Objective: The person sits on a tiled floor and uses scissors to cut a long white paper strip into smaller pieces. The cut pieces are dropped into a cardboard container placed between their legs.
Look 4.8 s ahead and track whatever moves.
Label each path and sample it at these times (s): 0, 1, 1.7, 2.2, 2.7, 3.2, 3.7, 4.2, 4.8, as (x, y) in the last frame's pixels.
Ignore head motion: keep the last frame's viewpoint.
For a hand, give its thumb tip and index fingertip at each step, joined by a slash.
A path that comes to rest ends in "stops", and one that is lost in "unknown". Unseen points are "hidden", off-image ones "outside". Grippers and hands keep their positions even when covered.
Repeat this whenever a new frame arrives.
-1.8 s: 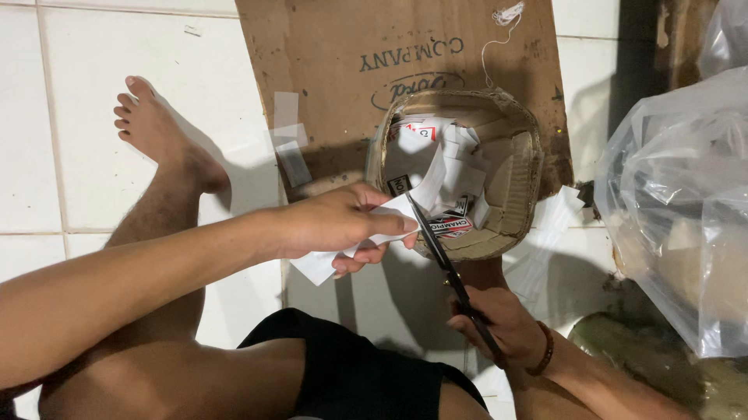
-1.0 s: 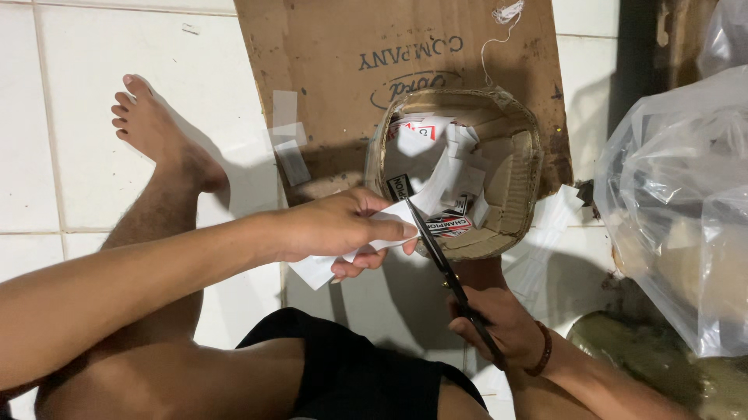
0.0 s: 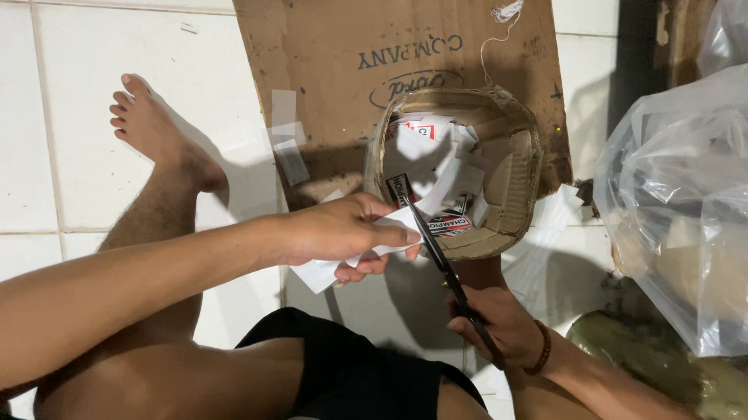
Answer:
black scissors: (451, 280) (456, 279) (456, 278) (454, 277) (455, 278) (454, 276) (461, 264) (433, 280) (498, 240)
long white paper label strip: (367, 250) (372, 258) (374, 261) (375, 261) (374, 266) (374, 266) (372, 285) (371, 322) (378, 261)
left hand: (420, 245)/(409, 268) (432, 249)/(422, 271) (435, 254)/(423, 275) (432, 248)/(411, 282) (435, 254)/(409, 282) (435, 249)/(409, 278) (420, 284)/(407, 302) (414, 330)/(399, 346) (377, 284)/(364, 304)
right hand: (455, 330)/(455, 328) (459, 329)/(455, 323) (464, 332)/(455, 322) (463, 334)/(453, 320) (465, 335)/(455, 325) (461, 331)/(452, 319) (463, 316)/(454, 315) (424, 326)/(437, 327) (463, 279)/(466, 299)

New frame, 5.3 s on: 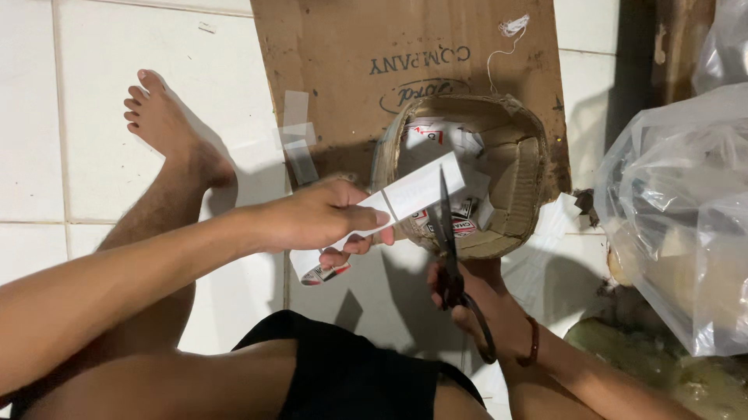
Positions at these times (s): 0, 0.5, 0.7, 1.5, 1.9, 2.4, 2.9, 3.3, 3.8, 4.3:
black scissors: (451, 259) (428, 271) (429, 270) (432, 269) stops
long white paper label strip: (376, 212) (390, 222) (389, 222) (393, 225) (395, 226) stops
left hand: (387, 224)/(382, 256) (403, 242)/(400, 269) (408, 241)/(401, 271) (408, 247)/(408, 273) (411, 250)/(407, 277) (413, 253)/(408, 279) stops
right hand: (456, 315)/(428, 295) (439, 337)/(419, 308) (437, 332)/(423, 316) (441, 330)/(431, 319) (443, 328)/(435, 324) (442, 330)/(434, 321) (443, 333)/(433, 317) (440, 334)/(424, 309) (442, 333)/(434, 320) (441, 329)/(430, 315)

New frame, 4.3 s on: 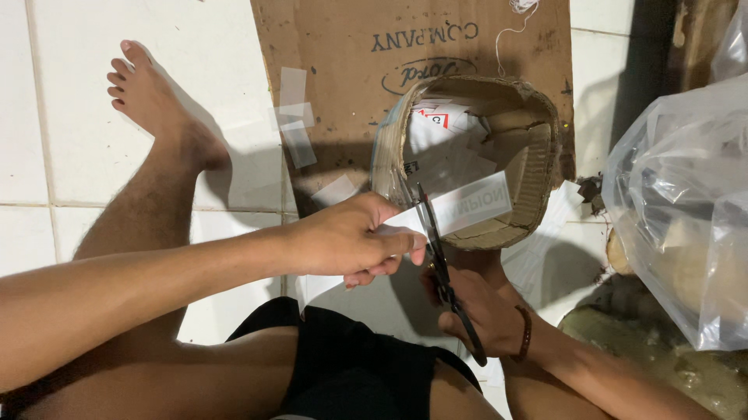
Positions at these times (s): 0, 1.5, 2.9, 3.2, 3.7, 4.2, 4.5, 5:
right hand: (446, 323)/(432, 306) (435, 317)/(438, 309) (442, 325)/(435, 307) (439, 320)/(439, 311) (443, 324)/(411, 279) stops

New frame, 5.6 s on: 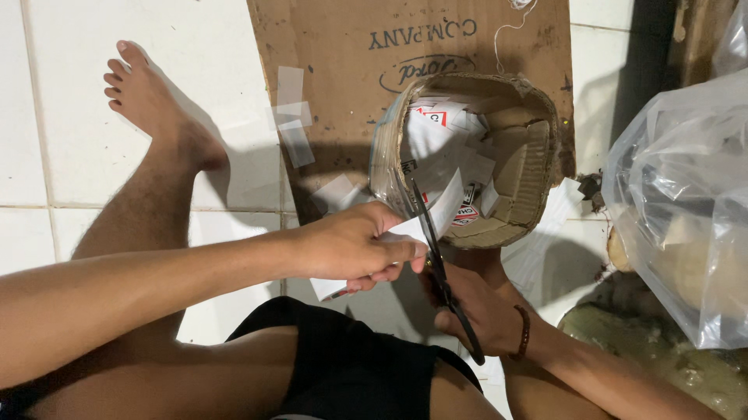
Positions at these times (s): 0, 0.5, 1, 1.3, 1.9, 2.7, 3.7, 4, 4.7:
right hand: (442, 324)/(411, 278) (430, 317)/(423, 295) (438, 320)/(414, 285) (428, 314)/(417, 289) (443, 320)/(414, 284) (444, 321)/(412, 289) (442, 320)/(418, 292) (444, 326)/(414, 292) (441, 321)/(411, 293)

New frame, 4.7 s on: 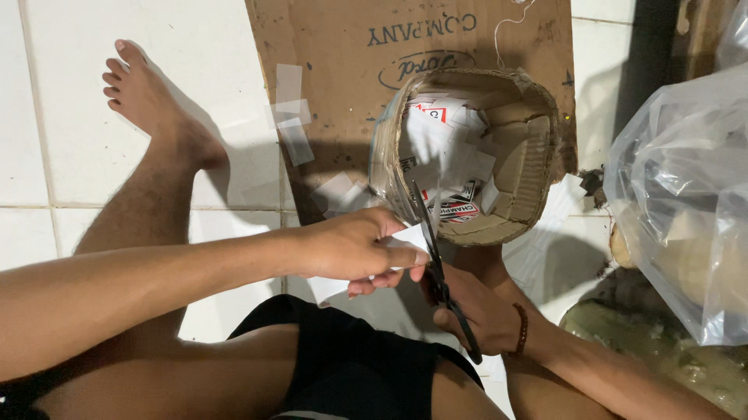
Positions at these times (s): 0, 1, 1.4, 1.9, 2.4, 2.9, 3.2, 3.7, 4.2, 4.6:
black scissors: (437, 264) (440, 265) (441, 265) (439, 263) (440, 251) (448, 248) (449, 250) stops
long white paper label strip: (403, 236) (406, 236) (407, 236) (394, 246) (375, 257) (370, 253) (375, 250) (391, 251) (392, 252) (396, 254)
left hand: (426, 269)/(412, 288) (430, 268)/(414, 290) (432, 269)/(414, 289) (435, 266)/(417, 286) (445, 261)/(423, 279) (453, 257)/(433, 273) (455, 255)/(432, 271) (453, 260)/(430, 278) (458, 260)/(436, 278) (462, 260)/(438, 279)
right hand: (441, 318)/(411, 291) (438, 311)/(429, 303) (444, 316)/(422, 295) (442, 313)/(418, 292) (438, 293)/(417, 268) (444, 292)/(430, 289) (448, 292)/(431, 291) (450, 299)/(426, 284) (466, 304)/(435, 298) (453, 298)/(436, 300)

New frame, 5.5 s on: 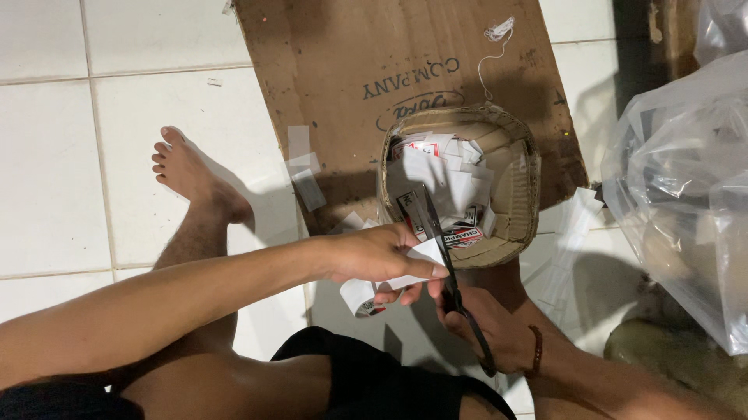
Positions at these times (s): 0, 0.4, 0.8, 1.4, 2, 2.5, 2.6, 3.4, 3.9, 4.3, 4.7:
black scissors: (451, 275) (458, 257) (446, 265) (493, 249) (491, 247) (455, 268) (446, 272) (437, 281) stops
long white paper label strip: (390, 282) (386, 295) (392, 319) (401, 285) (371, 220) (381, 232) (386, 237) (391, 243) stops
left hand: (449, 284)/(431, 303) (442, 301)/(428, 317) (431, 334)/(427, 347) (398, 307)/(382, 318) (383, 241)/(387, 260) (406, 251)/(399, 274) (409, 256)/(400, 279) (418, 262)/(412, 285) (416, 267)/(409, 289) (413, 270)/(411, 290) (414, 274)/(412, 289)
right hand: (451, 321)/(447, 328) (452, 301)/(445, 306) (433, 318)/(424, 307) (465, 291)/(485, 314) (479, 296)/(460, 287) (457, 326)/(433, 293) (454, 335)/(428, 305) (441, 341)/(430, 323) (443, 340)/(436, 329) (442, 335)/(446, 332) (444, 338)/(445, 333)

